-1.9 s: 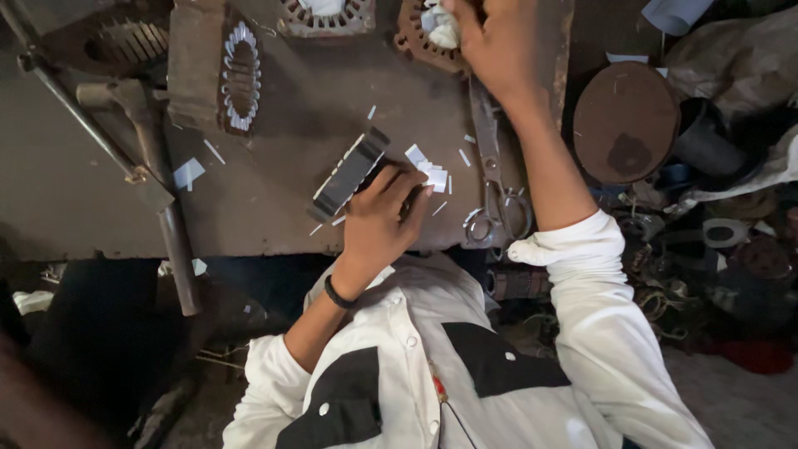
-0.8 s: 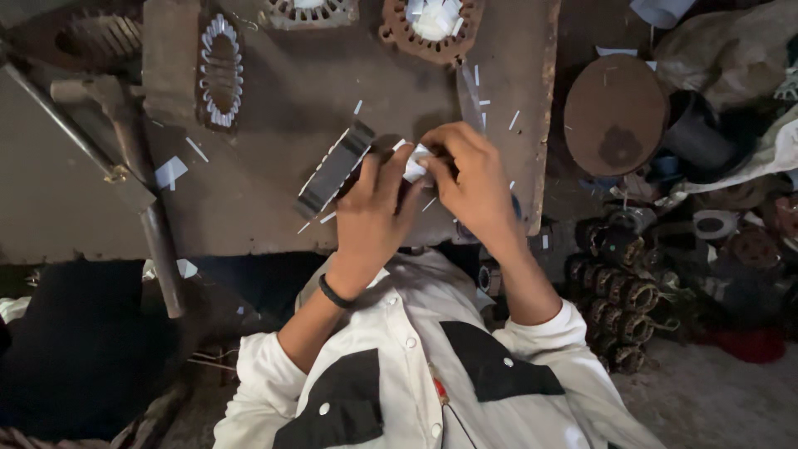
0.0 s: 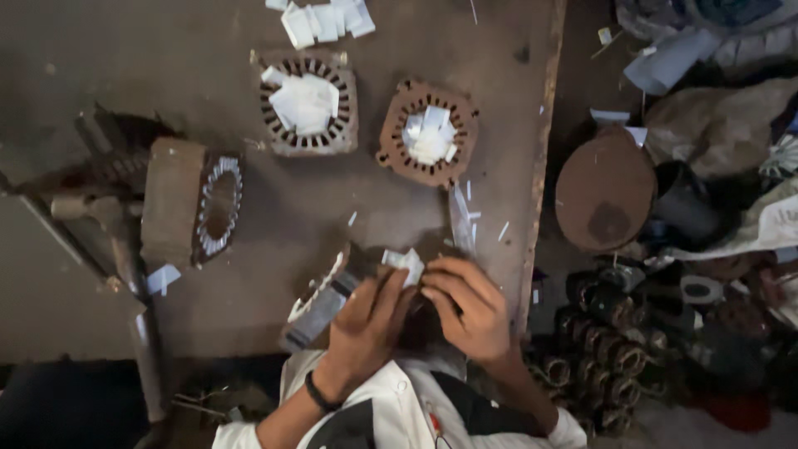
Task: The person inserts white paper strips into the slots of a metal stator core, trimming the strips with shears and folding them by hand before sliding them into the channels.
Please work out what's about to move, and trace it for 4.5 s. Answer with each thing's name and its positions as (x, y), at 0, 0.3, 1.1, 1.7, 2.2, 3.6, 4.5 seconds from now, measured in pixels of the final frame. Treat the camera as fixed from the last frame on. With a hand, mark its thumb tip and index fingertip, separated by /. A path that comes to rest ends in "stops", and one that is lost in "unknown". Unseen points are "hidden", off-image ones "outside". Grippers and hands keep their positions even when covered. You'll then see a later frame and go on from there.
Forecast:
large metal shears: (464, 234) (464, 234) (459, 270) (451, 273) (455, 322) (392, 369) (392, 381)
white paper piece: hidden hidden hidden (386, 295) (371, 328) (357, 340) (361, 327)
left hand: (409, 294)/(404, 271) (403, 293)/(396, 275) (386, 282)/(382, 278) (379, 304)/(376, 297) (364, 329)/(371, 314) (358, 348)/(365, 323) (351, 328)/(360, 313)
right hand: (431, 287)/(432, 275) (441, 281)/(442, 272) (461, 302)/(474, 286) (446, 331)/(476, 301) (439, 386)/(434, 368) (384, 431)/(393, 425) outside/(395, 424)

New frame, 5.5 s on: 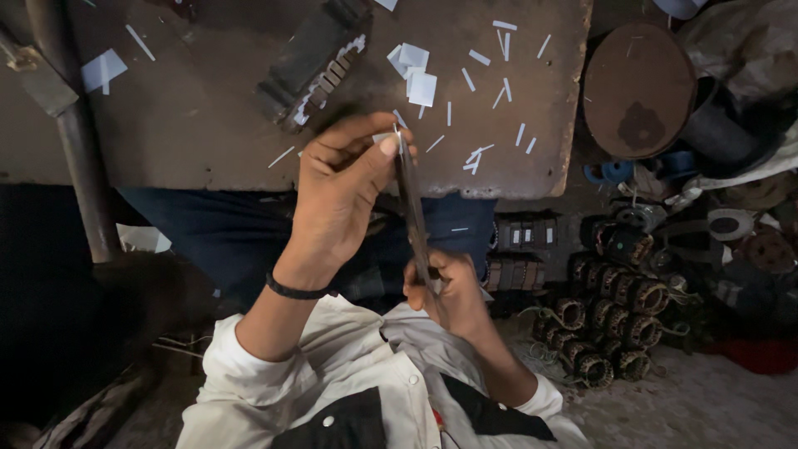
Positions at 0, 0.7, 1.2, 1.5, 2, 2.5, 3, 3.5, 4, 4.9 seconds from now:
large metal shears: (414, 212) (495, 147) (526, 93) (526, 93) (526, 93) (514, 99) (565, 158) (518, 91) (530, 82) (530, 82)
white paper piece: (385, 138) (383, 140) (398, 142) (400, 148) (396, 142) (403, 130) (406, 132) (429, 160) (444, 205) (427, 224)
left hand: (386, 147)/(391, 122) (379, 136)/(378, 122) (397, 140)/(398, 129) (396, 148)/(400, 128) (393, 148)/(396, 128) (398, 135)/(401, 113) (405, 140)/(403, 119) (421, 165)/(408, 161) (440, 212)/(429, 200) (422, 230)/(421, 231)
right hand: (397, 290)/(408, 281) (462, 225)/(469, 198) (457, 185)/(541, 117) (418, 222)/(490, 154) (452, 304)/(534, 223) (517, 168)/(542, 152) (485, 253)/(486, 230) (538, 164)/(559, 139) (459, 198)/(470, 187) (454, 221)/(436, 212)

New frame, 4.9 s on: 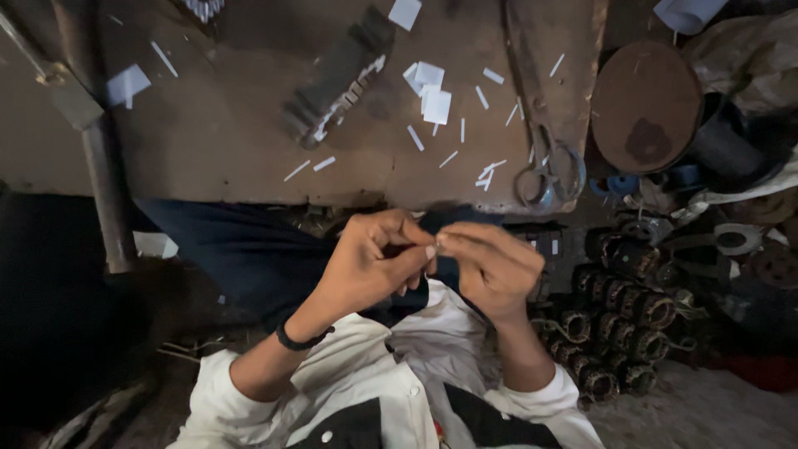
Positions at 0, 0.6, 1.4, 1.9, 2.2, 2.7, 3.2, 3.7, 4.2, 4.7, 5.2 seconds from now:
dark metal stator core: (339, 79) (347, 78) (347, 148) (348, 152) (348, 152) (352, 153) (352, 153) (354, 151) (343, 150) (350, 159) (344, 156)
white paper piece: (436, 243) (433, 207) (366, 164) (374, 152) (370, 157) (376, 166) (373, 163) hidden hidden hidden hidden
left hand: (432, 249)/(431, 250) (327, 84)/(341, 97) (328, 179)/(335, 165) (338, 184)/(328, 172) (343, 183)/(328, 164) (346, 183)/(332, 170) (343, 182)/(333, 161) (347, 183)/(335, 159) (314, 186)/(330, 138) (332, 154)/(336, 147) (320, 160)/(324, 160)
right hand: (464, 240)/(446, 232) (443, 207)/(448, 200) (380, 165)/(381, 155) (380, 160)/(383, 150) (376, 165)/(383, 155) (382, 174)/(391, 156) (378, 167)/(384, 152) (370, 160)/(408, 140) (370, 168)/(410, 149) stops

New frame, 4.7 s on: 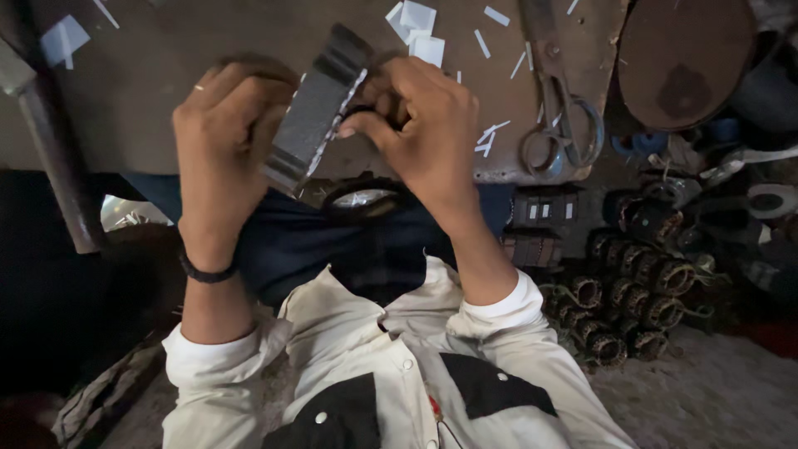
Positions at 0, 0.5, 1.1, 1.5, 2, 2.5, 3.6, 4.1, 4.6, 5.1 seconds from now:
dark metal stator core: (318, 110) (313, 107) (331, 99) (335, 103) (262, 60) (241, 32) stops
large metal shears: (550, 62) (550, 62) (550, 62) (550, 62) (550, 62) (550, 62) (536, 60) (502, 143) (400, 201) (404, 207)
white paper piece: (428, 51) (428, 51) (428, 51) (428, 51) (428, 51) (439, 45) (382, 165) (355, 134) (347, 105) (361, 121)
left hand: (287, 102)/(289, 92) (278, 110)/(281, 111) (282, 185)/(276, 119) (244, 137)/(285, 125) (153, 61)/(227, 97) (121, 105)/(145, 83) (367, 153)/(385, 148) (351, 133)/(360, 108) (338, 107)/(346, 78) (359, 130)/(369, 101)
right hand: (340, 124)/(380, 100) (333, 124)/(375, 98) (342, 113)/(380, 53) (341, 118)/(386, 29) (472, 119)/(493, 108) (423, 60)/(446, 10) (530, 136)/(568, 111) (454, 244)/(447, 224) (387, 303)/(399, 280) (385, 288)/(398, 280)

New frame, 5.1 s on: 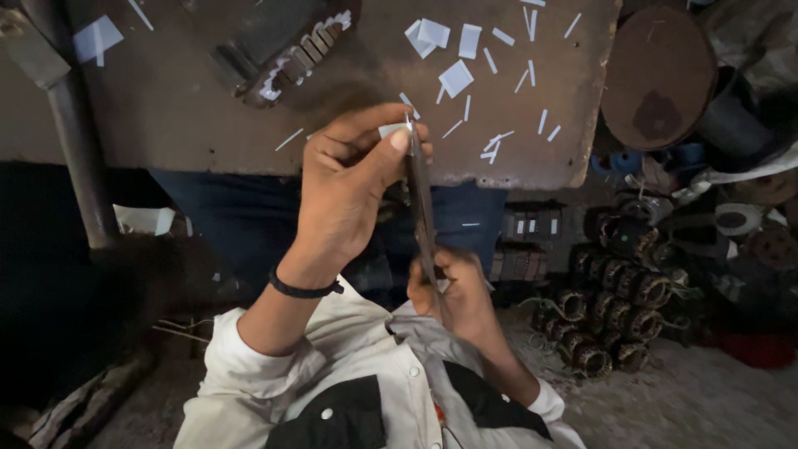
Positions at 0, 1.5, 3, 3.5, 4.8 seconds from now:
large metal shears: (423, 215) (415, 217) (423, 209) (422, 213) (493, 161)
white paper piece: (394, 131) (386, 121) (392, 122) (395, 128) (408, 143)
left hand: (399, 139)/(407, 113) (387, 126)/(393, 98) (388, 132)/(383, 106) (399, 144)/(395, 112) (403, 147)/(393, 109)
right hand: (403, 292)/(415, 285) (393, 302)/(407, 280) (397, 274)/(421, 260) (393, 273)/(421, 257) (453, 236)/(473, 218)

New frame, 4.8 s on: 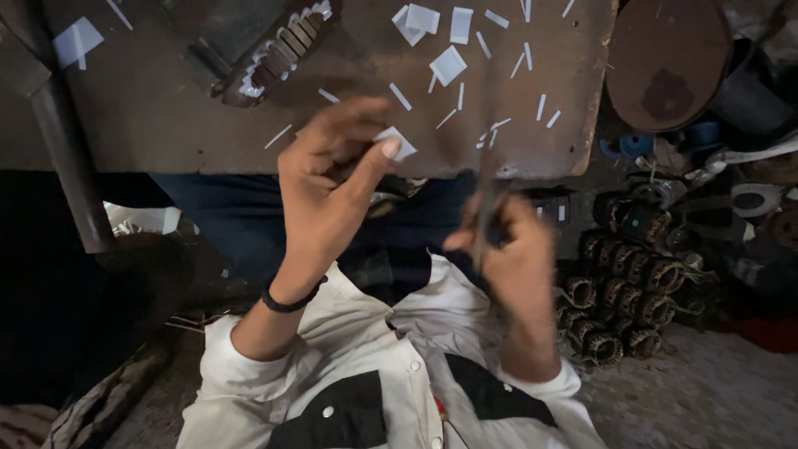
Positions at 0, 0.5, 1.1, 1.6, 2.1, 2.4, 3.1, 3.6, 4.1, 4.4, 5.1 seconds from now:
dark metal stator core: (259, 44) (259, 44) (259, 44) (259, 44) (259, 44) (278, 32) (328, 106) (322, 97) (318, 97) (310, 88) (327, 91)
large metal shears: (487, 156) (544, 60) stops
white paper piece: (395, 142) (441, 177) (438, 201) (416, 219) (429, 196) (418, 172) (354, 126) (356, 125) (353, 125) hidden hidden
white paper square: (448, 65) (448, 65) (448, 65) (448, 65) (448, 65) (448, 65) (448, 65) (448, 65) (448, 65) (448, 65) (437, 152)
left hand: (392, 146)/(380, 107) (428, 182)/(423, 173) (426, 209)/(423, 199) (408, 221)/(411, 221) (327, 175)/(329, 168) (221, 65)/(227, 19) (335, 147)/(296, 133) (330, 130)/(289, 124) (321, 126)/(286, 121) (293, 126)/(272, 114) (273, 149)/(274, 105)
right hand: (451, 233)/(470, 214) (463, 182)/(486, 164) (447, 191)/(461, 185) (443, 216)/(428, 205) (447, 192)/(443, 186) (425, 176)/(436, 167) (367, 131)/(372, 116) (356, 140)/(368, 112) (364, 125)/(378, 103) (355, 106)/(381, 78) (433, 176)/(434, 161)

